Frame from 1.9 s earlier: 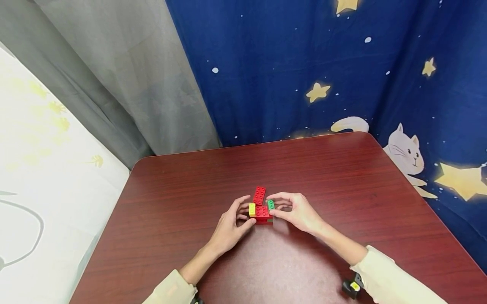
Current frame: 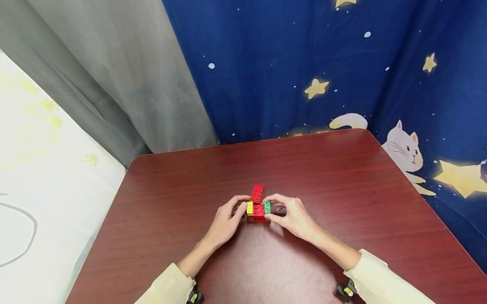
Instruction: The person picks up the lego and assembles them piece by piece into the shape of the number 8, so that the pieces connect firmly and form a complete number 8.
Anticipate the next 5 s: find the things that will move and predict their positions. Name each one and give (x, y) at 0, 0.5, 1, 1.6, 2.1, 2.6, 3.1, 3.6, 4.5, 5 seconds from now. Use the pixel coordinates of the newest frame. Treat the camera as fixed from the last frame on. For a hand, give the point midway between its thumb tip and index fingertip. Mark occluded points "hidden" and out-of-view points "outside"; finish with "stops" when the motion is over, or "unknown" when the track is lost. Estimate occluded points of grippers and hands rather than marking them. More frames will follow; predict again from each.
long red lego brick: (257, 193) (257, 193) (257, 192) (257, 189) (253, 184) (254, 182) (257, 191) (258, 198) stops
left hand: (245, 201) (248, 193) (253, 194) (251, 191) (246, 185) (246, 185) (247, 194) (247, 199) stops
right hand: (259, 211) (258, 212) (260, 210) (258, 206) (258, 205) (258, 204) (259, 202) (259, 201) stops

